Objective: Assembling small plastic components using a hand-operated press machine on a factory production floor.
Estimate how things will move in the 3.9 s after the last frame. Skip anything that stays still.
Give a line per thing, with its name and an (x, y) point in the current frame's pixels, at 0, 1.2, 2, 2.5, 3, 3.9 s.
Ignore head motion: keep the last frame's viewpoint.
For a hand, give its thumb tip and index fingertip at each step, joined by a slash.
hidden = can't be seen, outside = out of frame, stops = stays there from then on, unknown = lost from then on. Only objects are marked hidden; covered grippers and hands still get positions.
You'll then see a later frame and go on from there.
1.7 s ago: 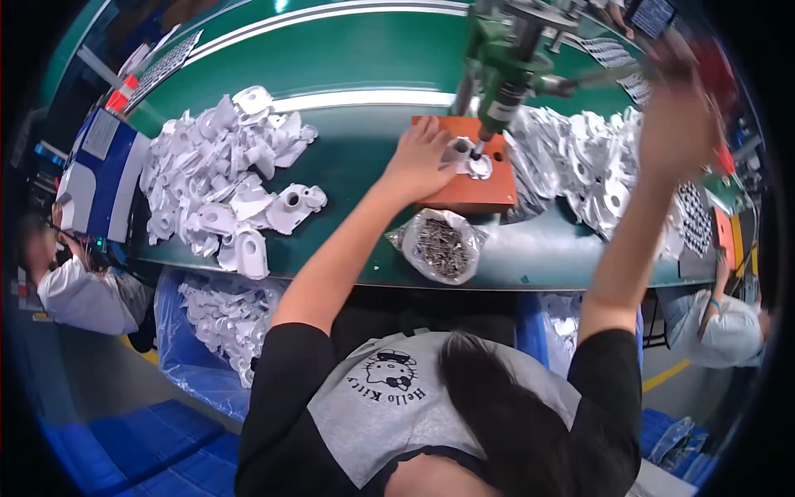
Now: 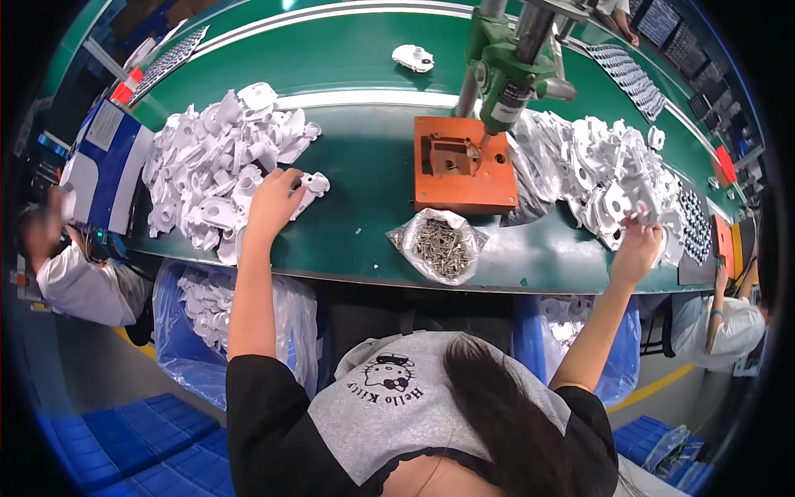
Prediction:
white plastic housing with socket: (302, 190) (466, 203) (468, 157) stops
white plastic plate with hole: (641, 199) (476, 219) (479, 166) stops
left hand: (302, 188)/(300, 171) (461, 215)/(460, 204) (461, 173)/(460, 160) (466, 188)/(460, 164) stops
right hand: (648, 227)/(646, 213) (487, 207)/(503, 170) (515, 134)/(515, 132) (487, 155)/(487, 147) (491, 185)/(492, 168) (486, 199)/(487, 196)

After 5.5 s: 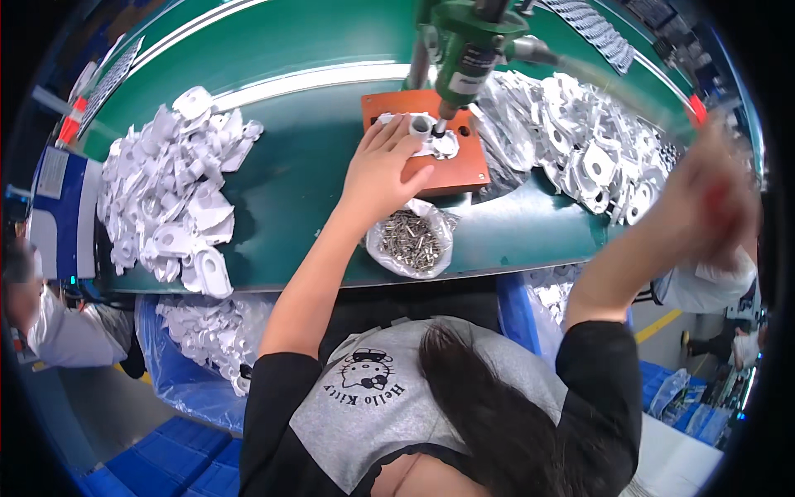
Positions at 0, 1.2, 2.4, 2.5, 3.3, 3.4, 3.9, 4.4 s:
press lever with red knob: (615, 84) (539, 16) stops
white plastic housing with socket: (422, 134) (364, 32) (578, 77) stops
white plastic plate with hole: (439, 144) (368, 29) (578, 77) stops
white plastic housing with socket: (211, 271) (211, 271) (262, 189) (272, 190) (381, 212) (393, 219) (429, 271) (455, 222)
white plastic plate with hole: hidden (651, 206) (654, 209) (666, 199) (453, 212) (463, 216) (445, 261) (462, 223)
left hand: (417, 168)/(408, 140) (350, 74)/(322, 53) (248, 193)/(250, 188) (245, 188)/(257, 178) (373, 222)/(378, 170) (376, 222)/(390, 177) (415, 222)/(423, 201) (430, 224)/(435, 215)
right hand: (674, 100)/(655, 96) (644, 197)/(656, 200) (662, 205)/(669, 212) (669, 203)/(671, 203) (472, 200)/(455, 158) (478, 202)/(457, 162) (437, 253)/(427, 231) (463, 190)/(462, 184)

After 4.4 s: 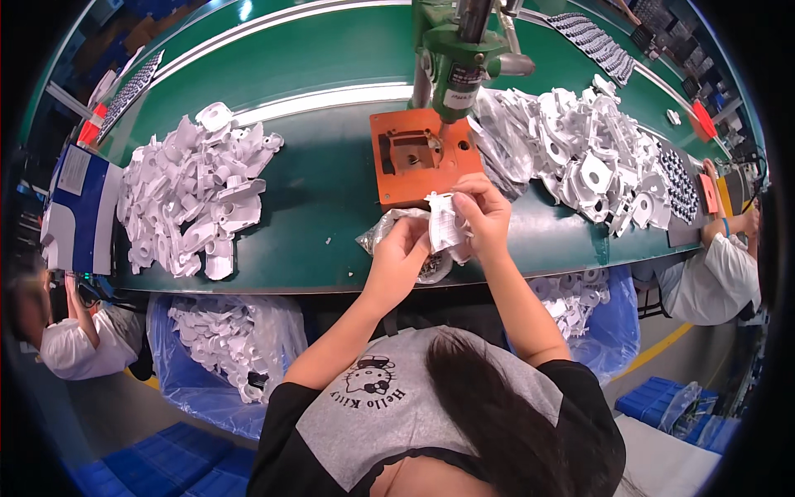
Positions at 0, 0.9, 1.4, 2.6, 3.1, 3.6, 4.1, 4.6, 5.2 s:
white plastic housing with socket: (446, 224) (476, 245) (478, 248) (362, 174) (431, 144) (425, 148) stops
white plastic plate with hole: (455, 227) (481, 248) (483, 251) (364, 176) (444, 152) (439, 156) (438, 155) (433, 154) (442, 156)
left hand: (425, 230)/(431, 222) (450, 234)/(452, 219) (456, 231)/(452, 212) (357, 197)/(353, 184) (420, 162)/(419, 156) (430, 180)/(420, 165) (429, 180)/(419, 164) (429, 178)/(419, 159) (429, 176)/(421, 156)
right hand: (455, 197)/(453, 192) (485, 228)/(484, 221) (482, 228)/(482, 222) (453, 145)/(458, 142) (490, 138)/(482, 133) (486, 117)/(491, 111) (453, 142)/(453, 133) (451, 163)/(448, 146) (435, 238)/(438, 232)

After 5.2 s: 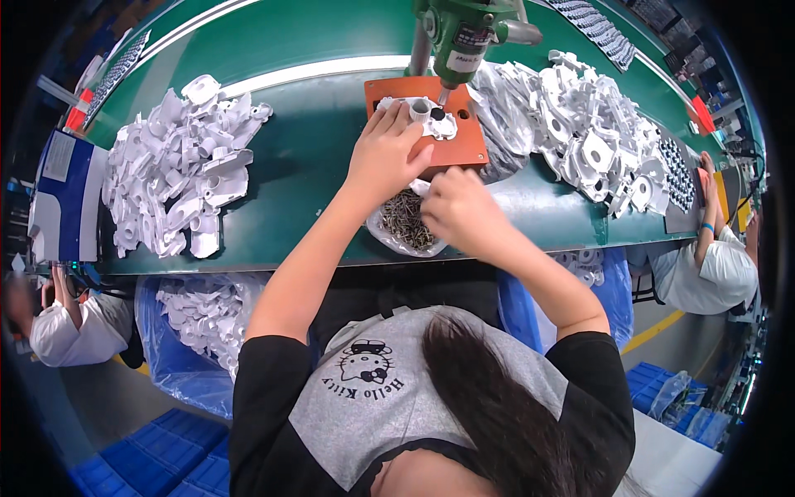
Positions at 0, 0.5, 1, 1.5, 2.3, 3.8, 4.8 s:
press lever with red knob: (522, 10) (522, 10) (522, 10) (522, 10) (522, 10) (569, 95) outside
white plastic housing with socket: (421, 117) (441, 107) (417, 104) (415, 86) (413, 45) (401, 65) outside
white plastic plate with hole: (439, 125) (457, 119) (434, 114) (430, 95) (427, 52) (417, 73) outside
left hand: (425, 146)/(417, 125) (421, 149)/(411, 129) (425, 148)/(414, 128) (427, 149)/(415, 132) (425, 150)/(412, 136) (427, 154)/(408, 112) (323, 51)/(304, 38)
right hand: (431, 211)/(434, 205) (429, 214)/(430, 211) (447, 108)/(448, 109) (447, 108)/(447, 110) (438, 116)/(457, 113) (690, 219)/(677, 211) (640, 178)/(653, 179)

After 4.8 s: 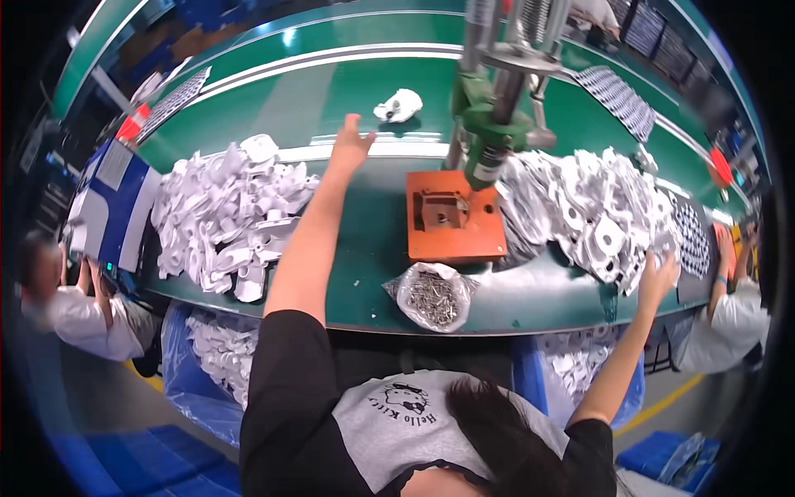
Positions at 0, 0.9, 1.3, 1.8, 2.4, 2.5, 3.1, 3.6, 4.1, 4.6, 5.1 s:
white plastic housing with socket: (258, 149) (294, 115) (432, 208) (421, 228) (449, 231) (446, 232) (441, 252) (459, 207) (450, 210) stops
white plastic plate with hole: (658, 246) (664, 269) (459, 223) (443, 244) (462, 245) (460, 246) (451, 256) (469, 213) (462, 218) stops
small black round insert: hidden hidden hidden hidden hidden hidden hidden hidden (491, 193) (463, 204) (463, 205)
left hand: (367, 133)/(350, 118) (279, 122)/(267, 115) (436, 250)/(422, 216) (414, 257)/(417, 231) (432, 273)/(436, 255) (433, 268)/(434, 251) (434, 283)/(427, 257) (440, 225)/(443, 215) (444, 237)/(437, 223) stops
right hand: (650, 251)/(663, 248) (659, 280)/(671, 275) (481, 235)/(480, 211) (459, 255)/(460, 234) (464, 257)/(459, 248) (465, 256)/(459, 248) (448, 266)/(446, 259) (507, 188)/(506, 186) (496, 194)/(493, 189) (465, 202)/(469, 198) (465, 201)/(476, 179)

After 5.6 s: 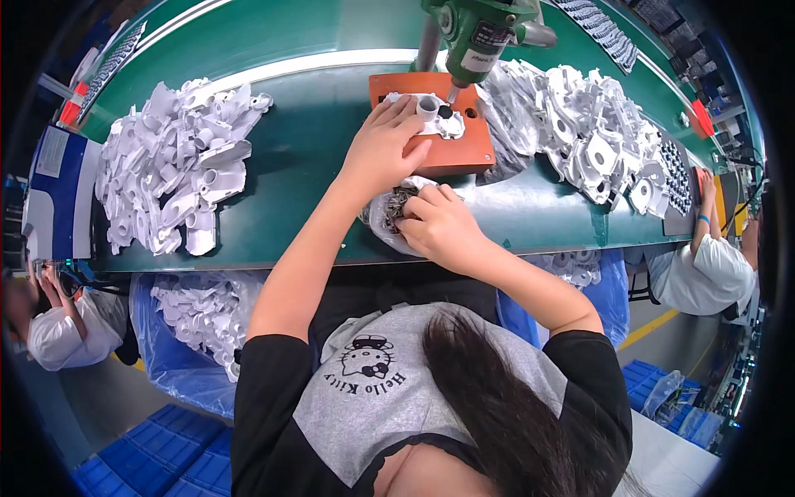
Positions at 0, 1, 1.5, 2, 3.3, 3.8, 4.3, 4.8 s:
press lever with red knob: (538, 10) (538, 10) (525, 3) (567, 105) (536, 3) stops
white plastic housing with socket: (429, 113) (426, 110) (414, 105) (429, 98) outside stops
white plastic plate with hole: (446, 123) (444, 119) (432, 114) (446, 109) outside stops
white plastic housing with socket: hidden hidden hidden hidden (221, 88) (273, 62) (399, 179) (404, 175)
white plastic plate with hole: hidden hidden hidden hidden (606, 161) (548, 152) (426, 153) (421, 166)
left hand: (424, 142)/(417, 125) (423, 143)/(416, 126) (415, 143)/(404, 129) (417, 137)/(408, 114) (259, 101)/(243, 83) (267, 87)/(263, 86) (410, 214)/(399, 163) (372, 156)/(393, 166)
right hand: (407, 233)/(403, 224) (455, 107)/(456, 106) (481, 33)/(481, 28) (624, 217)/(610, 213) (602, 172)/(607, 162) (559, 144)/(554, 120) (442, 158)/(441, 99) (434, 182)/(433, 138)

